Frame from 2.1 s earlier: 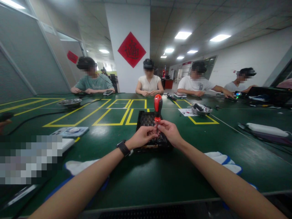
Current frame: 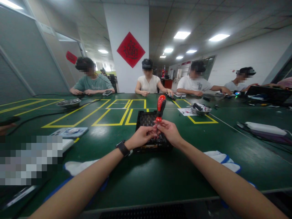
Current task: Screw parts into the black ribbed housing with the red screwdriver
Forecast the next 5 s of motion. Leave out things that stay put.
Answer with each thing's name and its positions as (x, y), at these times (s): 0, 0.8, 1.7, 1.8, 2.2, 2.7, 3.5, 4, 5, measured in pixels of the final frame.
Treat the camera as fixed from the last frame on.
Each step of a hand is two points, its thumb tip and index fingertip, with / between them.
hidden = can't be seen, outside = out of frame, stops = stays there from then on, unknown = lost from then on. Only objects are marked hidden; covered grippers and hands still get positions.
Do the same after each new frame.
red and black screwdriver: (159, 116) (159, 115) (160, 116) (160, 117) (160, 118) (159, 118) (157, 119) (158, 117) (123, 116)
left hand: (157, 136)/(158, 136) (158, 136)/(158, 137) (158, 137)/(158, 138) (159, 137)/(158, 137) (160, 138)/(157, 138) (158, 137)/(158, 138) (157, 136)/(159, 138) (159, 137)/(159, 138) (130, 121)/(132, 122)
right hand: (158, 126)/(155, 122) (159, 126)/(156, 122) (159, 126)/(155, 123) (158, 126)/(155, 124) (158, 127)/(155, 124) (157, 128)/(155, 124) (159, 126)/(154, 124) (158, 127)/(157, 124) (172, 115)/(172, 117)

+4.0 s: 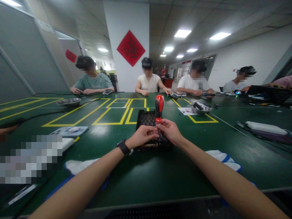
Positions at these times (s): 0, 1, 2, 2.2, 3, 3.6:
red and black screwdriver: (159, 116) (124, 115) (132, 120) stops
black ribbed housing: (152, 129) (152, 129) (152, 118) (171, 110) (231, 136) (229, 137)
small green and tan circuit board: (151, 145) (151, 145) (150, 135) (171, 124) (256, 158) (264, 162)
left hand: (160, 137)/(159, 137) (131, 120)/(132, 122) (135, 126)/(132, 131) stops
right hand: (159, 126)/(157, 124) (173, 114)/(172, 116) (163, 114)/(163, 114) (179, 107)/(180, 107) (239, 131)/(240, 132) (242, 158)/(248, 159)

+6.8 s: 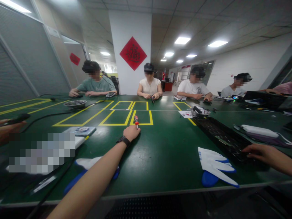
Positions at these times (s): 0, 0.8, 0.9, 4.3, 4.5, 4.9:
black ribbed housing: (224, 138) (224, 138) (224, 138) (225, 133) (176, 136) (154, 136)
small green and tan circuit board: (229, 144) (229, 144) (229, 144) (214, 131) (167, 137) (148, 137)
left hand: (140, 128)/(137, 131) (140, 128)/(137, 131) (140, 128)/(137, 131) (138, 126)/(135, 129) (137, 125)/(136, 130) (135, 123)/(136, 129)
right hand: (249, 155)/(243, 152) (249, 155)/(243, 152) (251, 155)/(243, 152) (233, 124)/(232, 124) (185, 129)/(189, 133) (165, 126)/(168, 132)

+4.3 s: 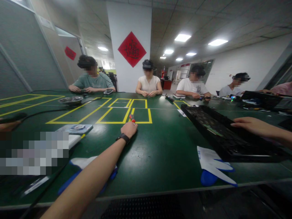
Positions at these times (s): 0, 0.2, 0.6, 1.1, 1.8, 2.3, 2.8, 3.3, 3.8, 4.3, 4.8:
red and black screwdriver: (133, 120) (132, 119) (131, 118) (134, 116) (136, 116) (136, 116) (139, 116) (134, 116) (140, 113) (152, 111) (160, 118)
black ribbed housing: (224, 132) (175, 135) (153, 135) (154, 136) (154, 136) (154, 136) (154, 136) (152, 133) stops
small green and tan circuit board: (214, 131) (166, 136) (147, 136) (147, 137) (147, 137) (147, 137) (147, 137) (146, 132) (146, 131) (147, 131) (148, 133)
left hand: (136, 125)/(134, 128) (135, 123)/(135, 128) (134, 122)/(134, 128) (137, 122)/(134, 127) (138, 122)/(135, 127) (137, 122)/(135, 126) (140, 121)/(137, 126) (135, 119)/(136, 125) (141, 119)/(139, 125) (149, 122)/(146, 125) (152, 126)/(150, 128)
right hand: (232, 123)/(231, 124) (185, 128)/(189, 132) (164, 124)/(167, 131) (186, 119)/(185, 124) (184, 124)/(185, 127) (174, 126)/(175, 127) (167, 122)/(168, 126) (162, 123)/(165, 126) (163, 125)/(164, 125) (164, 121)/(164, 122) (159, 116)/(157, 119)

